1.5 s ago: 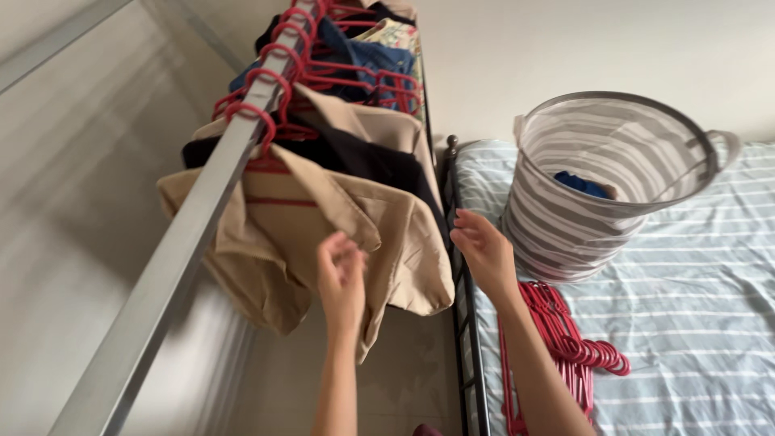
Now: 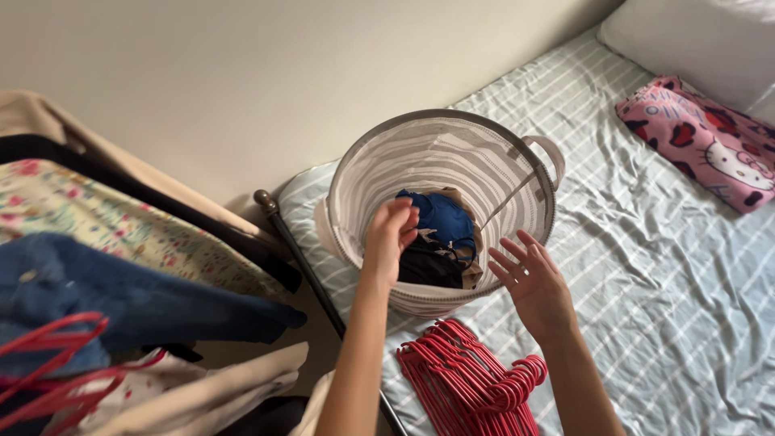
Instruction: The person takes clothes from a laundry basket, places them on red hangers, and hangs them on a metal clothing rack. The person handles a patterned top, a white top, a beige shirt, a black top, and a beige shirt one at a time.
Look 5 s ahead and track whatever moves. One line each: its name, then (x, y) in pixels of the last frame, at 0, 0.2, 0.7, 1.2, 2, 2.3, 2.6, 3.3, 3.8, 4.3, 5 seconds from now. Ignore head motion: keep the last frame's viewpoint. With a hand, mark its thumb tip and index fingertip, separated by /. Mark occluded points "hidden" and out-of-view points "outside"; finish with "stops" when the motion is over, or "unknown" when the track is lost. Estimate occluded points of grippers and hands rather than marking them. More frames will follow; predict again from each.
tan shorts: (467, 230) (467, 230) (467, 230) (467, 230) (467, 230) (435, 192) (420, 186) (457, 190) (502, 224) (606, 232) outside
blue garment: (441, 218) (441, 218) (441, 218) (441, 218) (441, 218) (388, 207) (395, 169) (455, 155) (419, 197) stops
left hand: (407, 210)/(411, 202) (441, 186)/(444, 184) (412, 280)/(411, 241) (437, 279)/(443, 246) (454, 259)/(453, 258) (404, 193)/(409, 192) (350, 186)/(363, 173) (386, 158)/(406, 157) (455, 259)/(460, 198) (550, 215)/(555, 179) (705, 251)/(699, 247)
right hand: (534, 250)/(517, 232) (536, 228)/(509, 217) (534, 245)/(507, 239) (533, 247)/(506, 242) (530, 253)/(502, 249) (529, 254)/(501, 252) (524, 259)/(496, 256) (491, 247)/(491, 244) (548, 212)/(533, 206) (574, 222)/(608, 179) outside

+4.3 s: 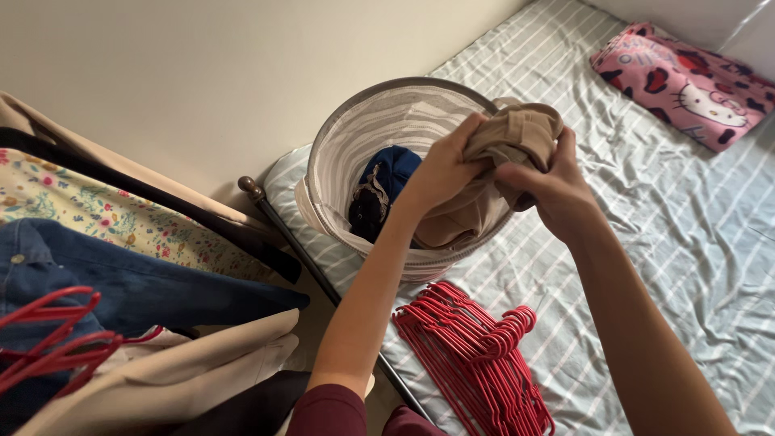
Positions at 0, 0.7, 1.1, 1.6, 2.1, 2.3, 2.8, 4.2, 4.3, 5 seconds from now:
tan shorts: (496, 163) outside outside outside outside outside outside outside outside hidden
red plastic hanger: hidden hidden hidden hidden hidden hidden hidden (483, 326) (490, 317) (533, 357)
left hand: (490, 166)/(490, 132) (558, 162)/(559, 161) (728, 322)/(704, 294) (663, 303)/(672, 271) (476, 244)/(496, 228) (429, 265)/(436, 258) (392, 327)/(414, 310) (348, 330)/(350, 316) (341, 323)/(347, 315) (336, 350)/(320, 322)
right hand: (507, 168)/(536, 124) (770, 212)/(741, 195) outside (723, 293)/(717, 272) (621, 276)/(611, 267) (647, 258)/(637, 251) (520, 297)/(516, 293) (493, 328)/(492, 320) (503, 318)/(502, 310) (545, 349)/(558, 334)

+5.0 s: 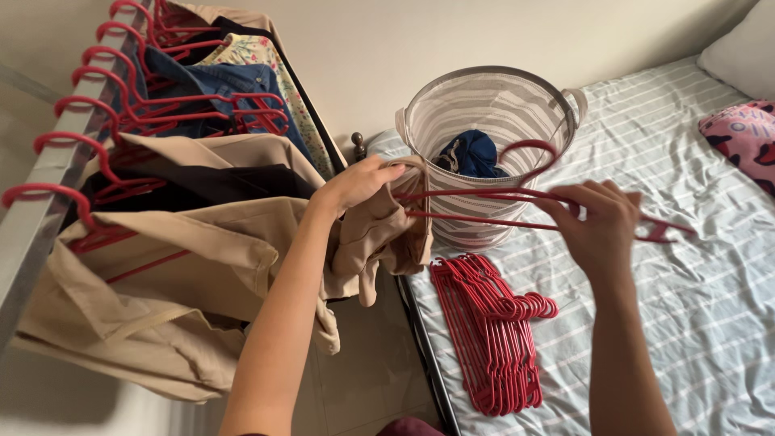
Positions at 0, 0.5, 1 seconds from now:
tan shorts: (381, 230) (395, 249) (387, 226)
red plastic hanger: (527, 206) (478, 161) (478, 137)
left hand: (404, 165)/(393, 169) (416, 161)/(417, 148) (409, 148)/(412, 136)
right hand: (536, 199)/(549, 193) (480, 196)/(488, 191) (439, 248)/(440, 238)

